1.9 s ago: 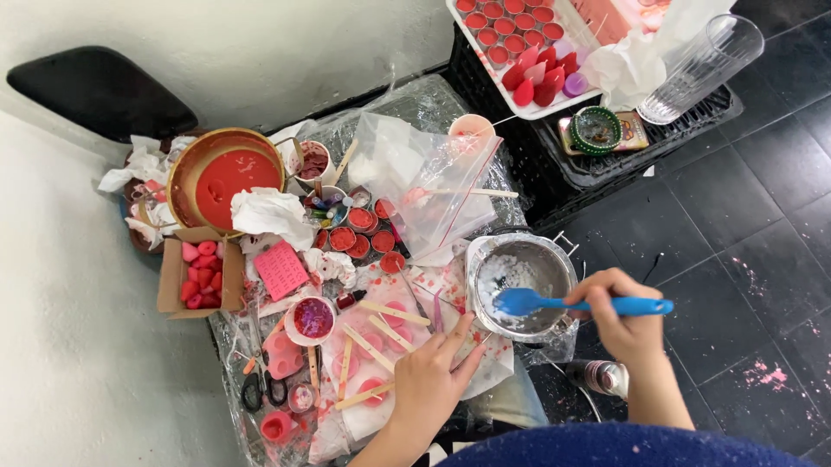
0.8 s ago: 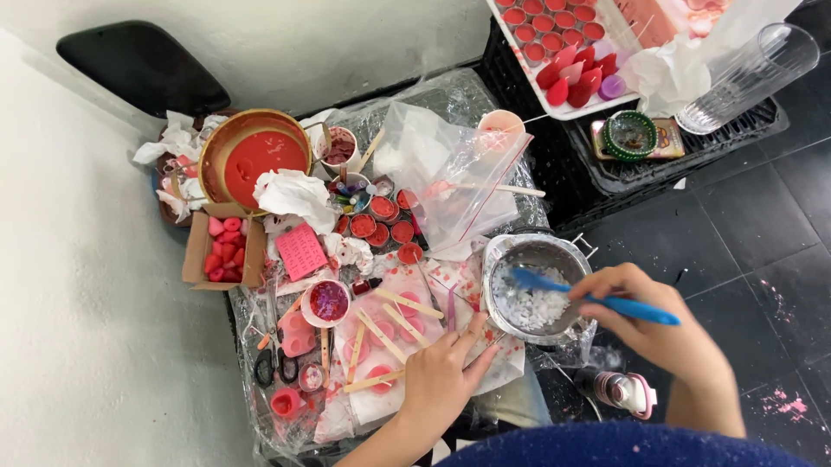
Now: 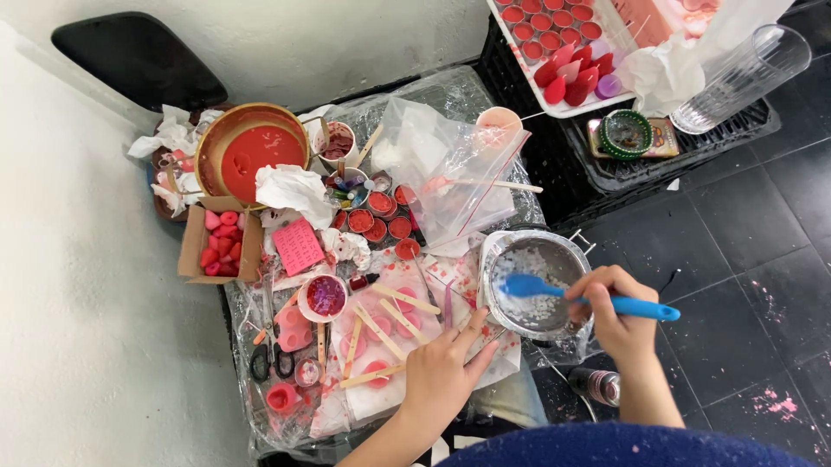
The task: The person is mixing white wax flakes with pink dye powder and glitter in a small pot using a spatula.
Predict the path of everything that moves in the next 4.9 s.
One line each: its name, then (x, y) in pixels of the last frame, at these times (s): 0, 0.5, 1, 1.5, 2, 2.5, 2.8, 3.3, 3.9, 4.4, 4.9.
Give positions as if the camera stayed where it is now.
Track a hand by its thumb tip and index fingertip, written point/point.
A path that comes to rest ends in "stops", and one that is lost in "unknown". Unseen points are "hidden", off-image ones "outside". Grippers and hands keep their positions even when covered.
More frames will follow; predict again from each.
blue silicone spatula: (588, 298) (597, 285) (604, 278) (618, 297) (602, 292) (627, 301) (647, 301) (611, 315) (618, 306) (606, 304) (600, 299)
right hand: (602, 275)/(590, 287) (607, 263)/(592, 283) (600, 257)/(586, 276) (608, 285)/(624, 285) (613, 273)/(606, 277) (622, 274)/(602, 282) (653, 279)/(637, 286) (618, 291)/(599, 302) (615, 284)/(602, 303) (607, 278)/(594, 296) (609, 277)/(591, 287)

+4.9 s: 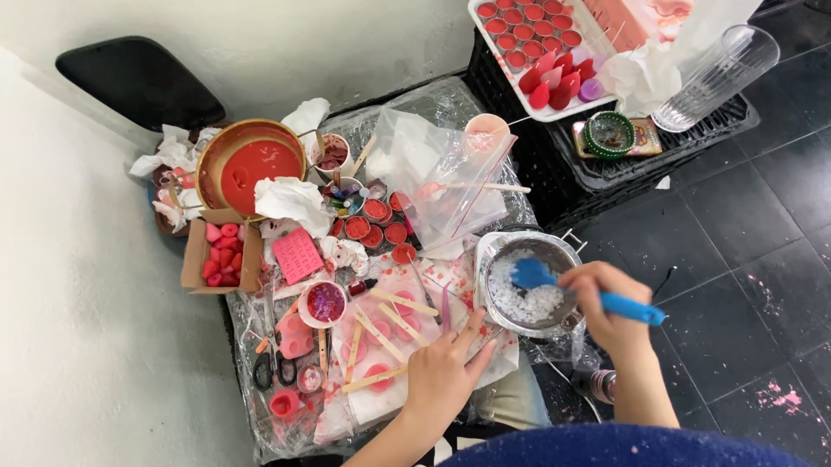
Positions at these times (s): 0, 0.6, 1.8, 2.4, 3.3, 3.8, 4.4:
blue silicone spatula: (584, 293) (597, 294) (600, 278) (605, 284) (583, 287) (589, 282) (576, 267)
left hand: (493, 346)/(479, 310) (497, 343)/(481, 307) (509, 357)/(490, 321) (507, 354)/(484, 319) (503, 356)/(483, 318) stops
right hand: (592, 271)/(575, 282) (601, 268)/(583, 287) (605, 251)/(587, 277) (610, 257)/(595, 282) (594, 258)/(579, 281) (593, 257)/(576, 280) (563, 265)/(567, 259)

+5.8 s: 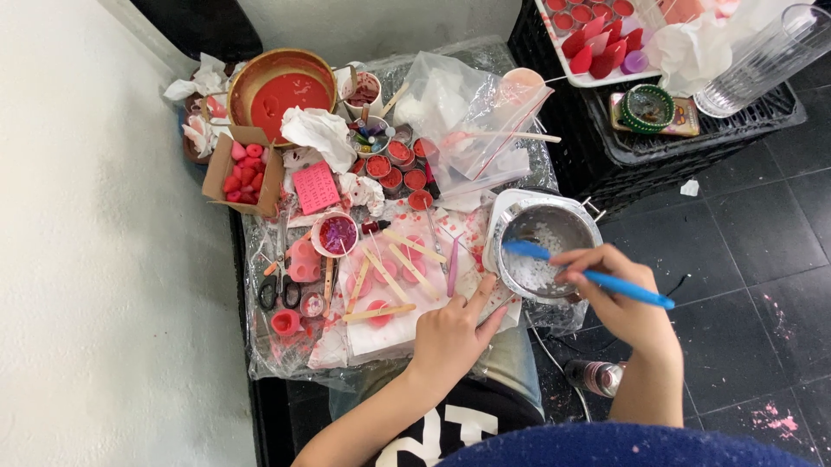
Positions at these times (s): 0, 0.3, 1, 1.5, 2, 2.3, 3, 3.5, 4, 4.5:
blue silicone spatula: (584, 274) (590, 271) (611, 248) (631, 263) (629, 268) (608, 281) (601, 258) (624, 254) (629, 257) (656, 272)
left hand: (503, 312)/(490, 273) (503, 312)/(492, 272) (502, 292)/(492, 258) (501, 296)/(491, 257) stops
right hand: (580, 265)/(584, 261) (598, 249)/(590, 259) (606, 264)/(623, 244) (657, 272)/(661, 258) (654, 273)/(659, 266) (635, 274)/(635, 273) (631, 246)/(626, 249) (647, 242)/(637, 247) (648, 251)/(652, 246) (696, 275)/(690, 275)

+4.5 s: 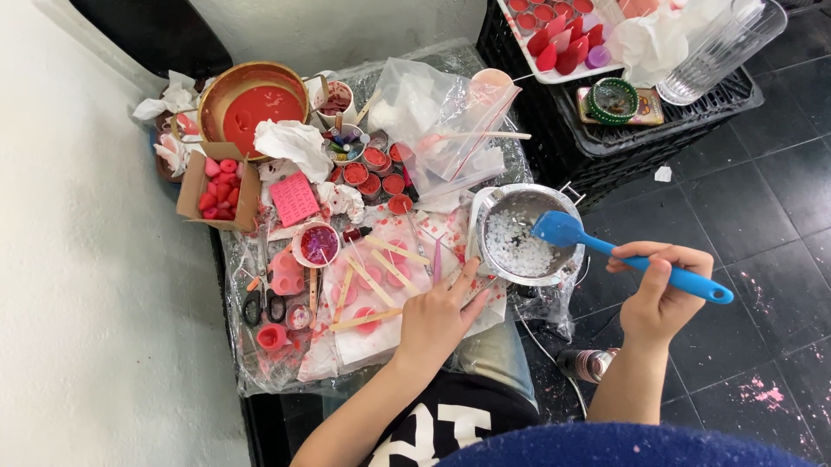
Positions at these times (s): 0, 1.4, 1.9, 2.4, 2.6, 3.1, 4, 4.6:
blue silicone spatula: (628, 257) (566, 201) (593, 257) (626, 252) (603, 252) (618, 258) (603, 239) (582, 247)
right hand: (665, 257)/(660, 258) (568, 200)/(564, 195) (597, 234)/(590, 247) (638, 240)/(646, 242) (610, 243)/(613, 238) (648, 256)/(636, 255) (612, 218)/(600, 230) (604, 223)/(594, 237)

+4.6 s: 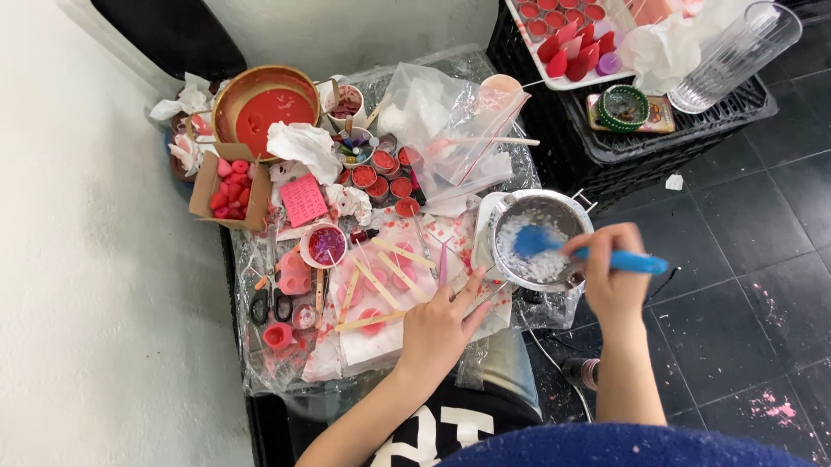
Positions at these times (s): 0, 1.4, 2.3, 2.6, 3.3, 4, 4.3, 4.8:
blue silicone spatula: (588, 253) (600, 246) (629, 260) (621, 261) (635, 269) (583, 244) (612, 231) (613, 251)
left hand: (488, 307)/(482, 267) (478, 298)/(474, 259) (475, 297)/(469, 258) (477, 298)/(472, 260) (483, 294)/(481, 258) (485, 295)/(478, 260) (483, 295)/(475, 260) (509, 322)/(499, 286)
right hand: (611, 230)/(601, 243) (617, 229)/(608, 232) (647, 261)/(658, 255) (642, 268)/(644, 253) (649, 279)/(655, 264) (591, 250)/(592, 242) (612, 209)/(615, 219) (632, 244)/(632, 242)

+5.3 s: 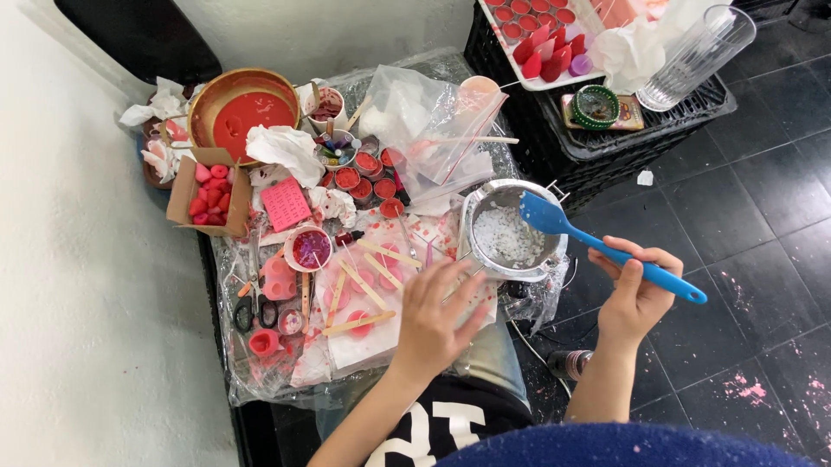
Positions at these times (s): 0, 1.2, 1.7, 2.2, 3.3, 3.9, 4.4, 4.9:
blue silicone spatula: (610, 250) (554, 221) (553, 221) (558, 221) (558, 220) (569, 216) (578, 213) (570, 218)
left hand: (486, 306)/(479, 272) (470, 300)/(462, 264) (470, 301)/(465, 263) (473, 302)/(465, 267) (472, 291)/(468, 257) (468, 288)/(468, 255) (475, 280)/(474, 245) (470, 284)/(468, 249)
right hand: (634, 257)/(641, 251) (572, 189)/(561, 214) (561, 197)/(557, 220) (566, 194)/(559, 221) (572, 186)/(565, 211) (578, 182)/(570, 206) (593, 188)/(585, 207) (568, 220)/(578, 210)

